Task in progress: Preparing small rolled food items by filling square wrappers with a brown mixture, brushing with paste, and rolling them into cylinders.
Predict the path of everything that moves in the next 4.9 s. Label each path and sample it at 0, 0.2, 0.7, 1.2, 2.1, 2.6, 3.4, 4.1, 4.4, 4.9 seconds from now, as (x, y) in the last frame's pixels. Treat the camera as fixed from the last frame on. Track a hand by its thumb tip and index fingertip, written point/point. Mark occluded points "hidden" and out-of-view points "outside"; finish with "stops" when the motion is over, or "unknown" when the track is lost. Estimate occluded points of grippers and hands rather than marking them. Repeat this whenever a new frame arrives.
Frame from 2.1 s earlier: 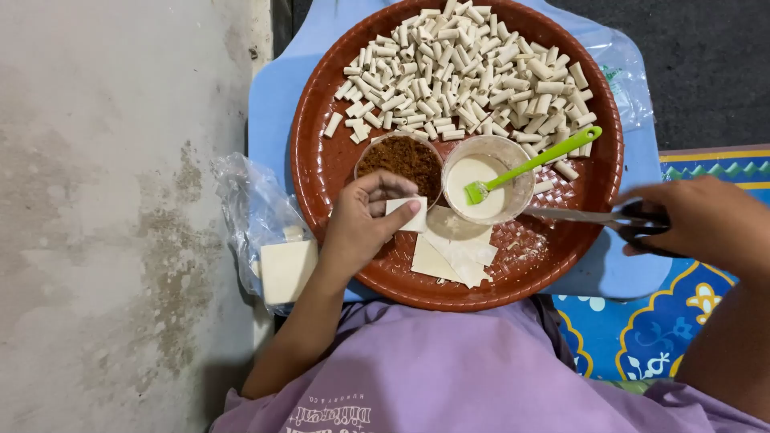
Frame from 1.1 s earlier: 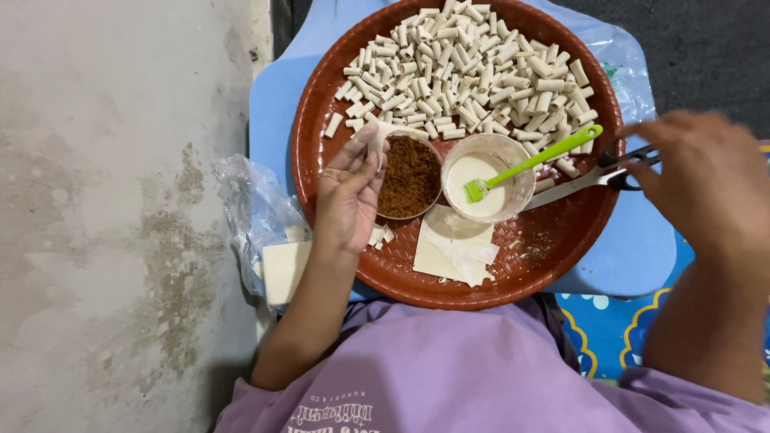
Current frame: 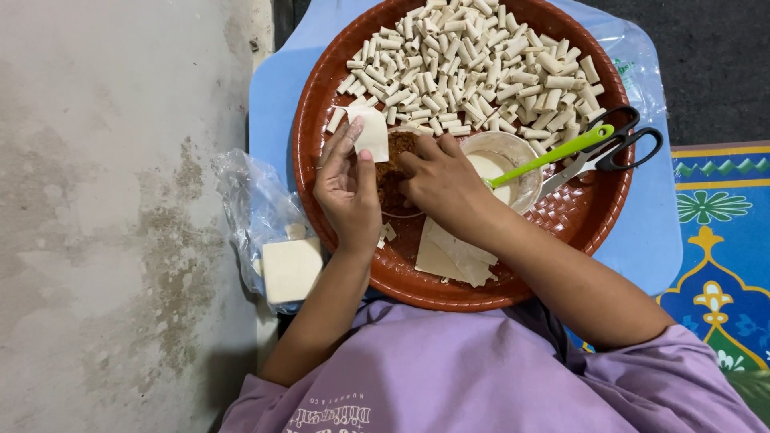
small square pastry wrapper: (369, 132) (370, 132) (373, 134) (376, 136) (396, 139) (404, 141) stops
left hand: (366, 150)/(362, 122) (368, 149)/(362, 122) (372, 148)/(360, 122) (376, 148)/(364, 122) (385, 159)/(382, 127) (393, 160)/(391, 131) stops
right hand: (403, 201)/(415, 190) (405, 197)/(415, 191) (422, 173)/(425, 167) (418, 185)/(433, 177) (421, 158)/(423, 151) (416, 154)/(419, 149) (419, 142)/(427, 139) (420, 144)/(425, 141) (422, 145)/(425, 140) (438, 120)/(441, 119)

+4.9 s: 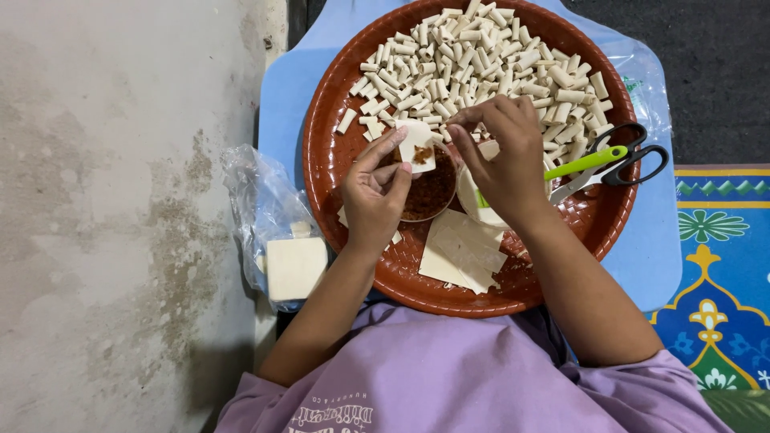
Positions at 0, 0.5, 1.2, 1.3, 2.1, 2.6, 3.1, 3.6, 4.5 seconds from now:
left hand: (406, 164)/(402, 130) (407, 163)/(402, 129) (412, 169)/(414, 131) (412, 169)/(414, 130) (408, 169)/(408, 130) (409, 170)/(410, 131) (407, 172)/(409, 133) (416, 178)/(411, 136) (426, 167)/(419, 136)
right hand: (452, 125)/(456, 124) (429, 160)/(431, 140) (433, 151)/(431, 150) (433, 152)/(428, 152) (424, 167)/(427, 154) (426, 161)/(427, 156) (429, 152)/(431, 156) (429, 150)/(432, 158) (443, 158)/(436, 161)

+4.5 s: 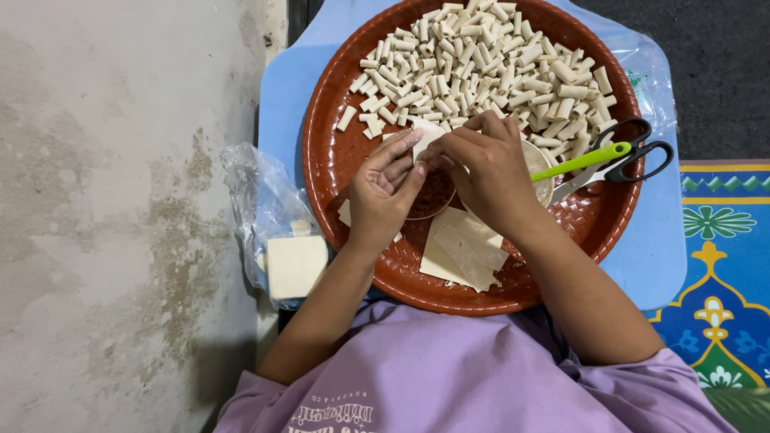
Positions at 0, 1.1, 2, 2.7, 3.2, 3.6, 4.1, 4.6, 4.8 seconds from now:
left hand: (426, 164)/(419, 134) (410, 160)/(403, 133) (410, 161)/(401, 137) (413, 166)/(409, 138) (412, 168)/(412, 140) (421, 170)/(417, 141) (411, 161)/(411, 141) (410, 169)/(414, 143) (415, 166)/(416, 141)
right hand: (443, 156)/(436, 159) (427, 150)/(427, 154) (428, 146)/(426, 154) (426, 147)/(428, 154) (425, 154)/(427, 153) (430, 157)/(432, 156) (425, 156)/(426, 155) (428, 157)/(428, 155) (426, 151)/(428, 151)

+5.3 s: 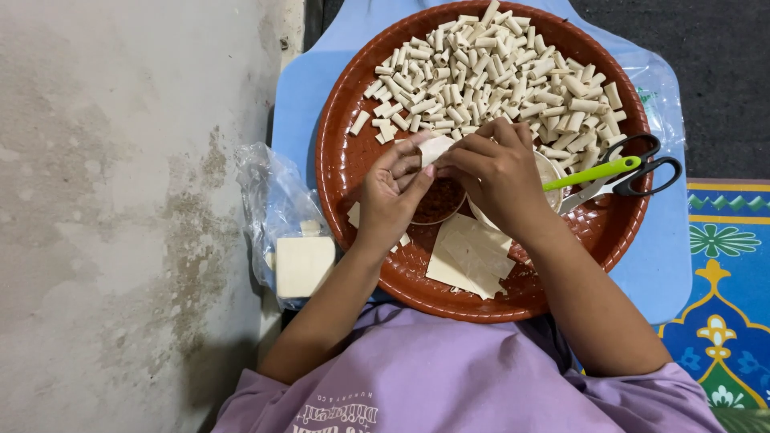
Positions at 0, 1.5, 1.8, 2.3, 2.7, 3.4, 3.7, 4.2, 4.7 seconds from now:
small square pastry wrapper: (434, 150) (440, 144) (430, 149) (434, 142) (430, 150) (442, 158) (451, 161) (483, 175) (490, 174)
green silicone brush: (567, 182) (567, 182) (567, 182) (567, 182) (567, 182) (535, 186) (559, 174) (610, 177) (632, 178)
left hand: (434, 167)/(426, 133) (430, 169)/(403, 127) (423, 159)/(393, 126) (424, 163)/(391, 127) (419, 163)/(367, 123) (433, 162)/(428, 132) (439, 169)/(439, 153) (471, 183)/(472, 162) (478, 186)/(480, 159)
right hand: (443, 163)/(447, 164) (444, 160)/(448, 163) (444, 160)/(445, 157) (443, 159)/(445, 158) (531, 116)/(546, 90) (525, 179)/(525, 178) (571, 160)/(550, 166) (675, 172)/(648, 169) (700, 184)/(671, 181)

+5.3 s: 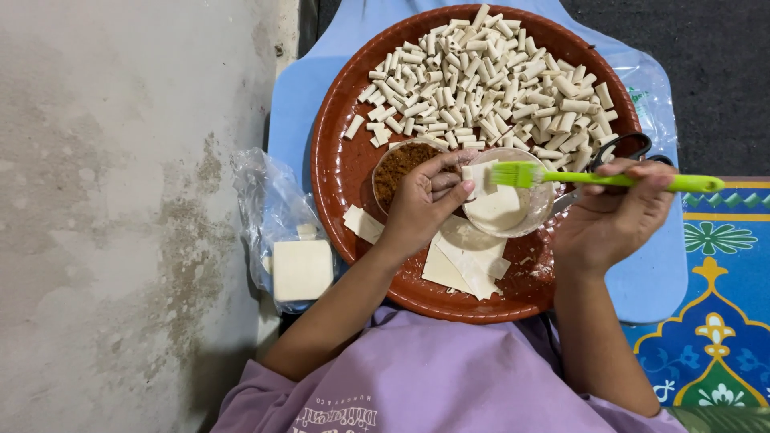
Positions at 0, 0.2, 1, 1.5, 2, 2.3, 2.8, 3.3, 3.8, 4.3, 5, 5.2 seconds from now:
small square pastry wrapper: (480, 179) (478, 180) (478, 183) (477, 184) (476, 181) (469, 170) (480, 160) (481, 165) (489, 164) stops
green silicone brush: (604, 179) (596, 176) (597, 175) (601, 178) (601, 179) (599, 175) (608, 179) (604, 197) (607, 181) stops
left hand: (469, 189)/(468, 153) (470, 190)/(467, 150) (467, 193)/(462, 149) (467, 192)/(465, 150) (467, 189)/(464, 151) (456, 178)/(449, 144) (468, 168)/(463, 129) (473, 173)/(467, 136) (480, 176)/(477, 136) stops
right hand: (668, 180)/(644, 173) (655, 170)/(626, 171) (654, 173)/(633, 168) (665, 179)/(639, 174) (665, 174)/(645, 171) (656, 162)/(635, 163) (674, 173)/(652, 167) (675, 190)/(652, 183) (679, 180)/(659, 172) (664, 177)/(645, 172) (665, 169)/(648, 167) (660, 167)/(648, 168)

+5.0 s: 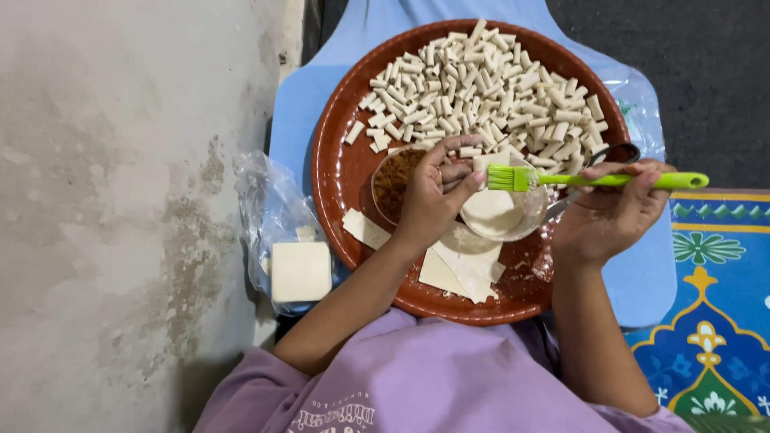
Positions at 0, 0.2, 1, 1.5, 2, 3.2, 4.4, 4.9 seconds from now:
small square pastry wrapper: (491, 167) (490, 167) (493, 170) (490, 166) (471, 163) (478, 162) (475, 172) (476, 178)
green silicone brush: (596, 180) (596, 185) (563, 183) stops
left hand: (481, 180)/(476, 139) (480, 181)/(474, 139) (483, 183)/(475, 148) (469, 180)/(480, 159) (463, 185)/(484, 170) (470, 174)/(467, 149) (474, 181)/(447, 147) (476, 185)/(448, 147)
right hand: (656, 176)/(640, 173) (651, 173)/(639, 174) (604, 174)/(662, 150) (596, 178)/(652, 148) (596, 175)/(654, 145) (622, 177)/(683, 158) (481, 196)/(488, 192) (482, 195)/(492, 191)

